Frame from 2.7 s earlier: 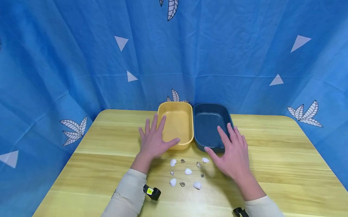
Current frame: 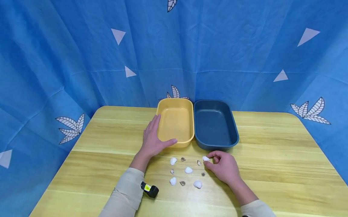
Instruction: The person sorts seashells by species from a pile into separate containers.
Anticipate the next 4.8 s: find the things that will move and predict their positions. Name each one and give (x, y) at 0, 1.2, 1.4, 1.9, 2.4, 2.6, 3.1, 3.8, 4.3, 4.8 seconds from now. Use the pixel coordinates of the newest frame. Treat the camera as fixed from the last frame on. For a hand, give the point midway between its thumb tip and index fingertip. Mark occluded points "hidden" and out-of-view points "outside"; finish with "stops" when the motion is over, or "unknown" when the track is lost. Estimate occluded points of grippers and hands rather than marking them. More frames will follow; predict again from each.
white clam shell: (206, 159) (206, 158) (204, 157) (200, 147) (194, 134) (192, 128) (187, 119) (185, 114) (184, 116) (186, 123)
right hand: (207, 160) (207, 160) (205, 159) (202, 149) (195, 135) (194, 129) (189, 120) (186, 115) stops

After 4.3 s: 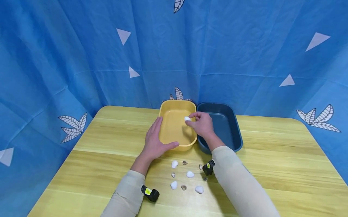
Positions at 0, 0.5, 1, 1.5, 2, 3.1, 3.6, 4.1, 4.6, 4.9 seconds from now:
white clam shell: (187, 119) (189, 126) stops
right hand: (188, 120) (189, 120) (189, 118) (192, 123) (198, 138) (202, 179) (202, 189) stops

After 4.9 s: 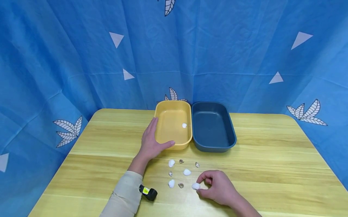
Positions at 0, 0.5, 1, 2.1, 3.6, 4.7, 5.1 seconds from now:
white clam shell: (196, 186) (196, 183) (193, 171) (183, 128) (174, 115) (173, 126) (173, 126)
right hand: (199, 188) (198, 184) (196, 171) (185, 129) (177, 116) stops

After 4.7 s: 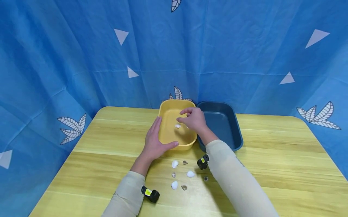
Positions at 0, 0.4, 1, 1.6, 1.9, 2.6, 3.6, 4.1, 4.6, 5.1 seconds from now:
right hand: (180, 117) (181, 116) (182, 124) (189, 144) (191, 157) (192, 171) (191, 175) stops

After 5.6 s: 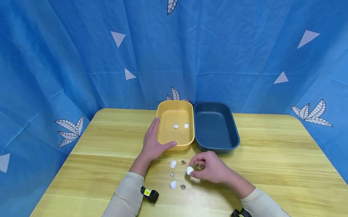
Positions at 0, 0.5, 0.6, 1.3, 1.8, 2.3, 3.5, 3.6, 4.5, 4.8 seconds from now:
white clam shell: (190, 171) (188, 161) (188, 159) (184, 135) (181, 119) (179, 112) (181, 110) (181, 110) (180, 122) (180, 122)
right hand: (191, 171) (190, 162) (190, 160) (185, 136) (182, 120) (182, 112) (184, 110) stops

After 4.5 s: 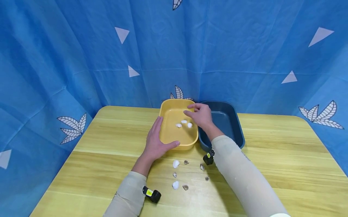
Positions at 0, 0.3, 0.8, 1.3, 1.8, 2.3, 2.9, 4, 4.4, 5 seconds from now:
white clam shell: (176, 164) (176, 164) (176, 164) (176, 164) (176, 164) (176, 164) (176, 164) (176, 165) (177, 165) (177, 157)
right hand: (187, 110) (188, 109) (186, 111) (184, 130) (182, 148) (181, 156) (178, 162) (177, 165) (177, 166) (178, 157)

